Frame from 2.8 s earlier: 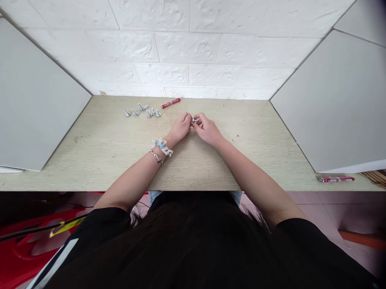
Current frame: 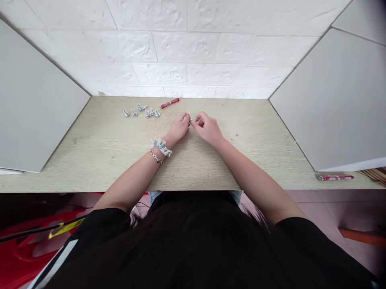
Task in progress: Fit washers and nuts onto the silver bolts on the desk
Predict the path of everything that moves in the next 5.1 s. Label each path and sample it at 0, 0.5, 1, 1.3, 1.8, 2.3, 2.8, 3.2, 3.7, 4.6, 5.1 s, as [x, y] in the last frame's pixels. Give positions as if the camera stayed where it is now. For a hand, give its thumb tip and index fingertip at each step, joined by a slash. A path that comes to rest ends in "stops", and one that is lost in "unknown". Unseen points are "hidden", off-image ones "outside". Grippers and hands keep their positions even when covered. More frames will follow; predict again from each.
left hand: [188, 117]/[190, 121] [190, 118]/[191, 123] [191, 120]/[192, 125] [191, 121]/[193, 126] [191, 123]/[194, 127] [192, 124]/[195, 128] [191, 121]/[195, 125] [195, 117]/[196, 123] [194, 115]/[192, 126] stops

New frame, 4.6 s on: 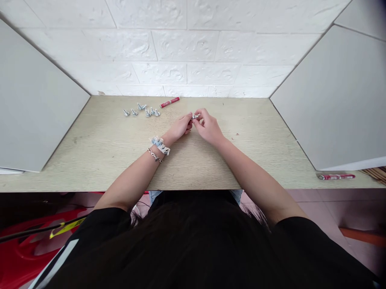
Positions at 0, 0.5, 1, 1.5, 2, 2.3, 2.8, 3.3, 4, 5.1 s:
right hand: [193, 119]/[194, 118] [192, 119]/[194, 119] [193, 120]/[195, 120] [193, 117]/[200, 128] [193, 117]/[197, 126] [193, 117]/[196, 125] [193, 120]/[193, 123] [194, 122]/[191, 119] [193, 120]/[193, 118] [194, 122]/[194, 120]

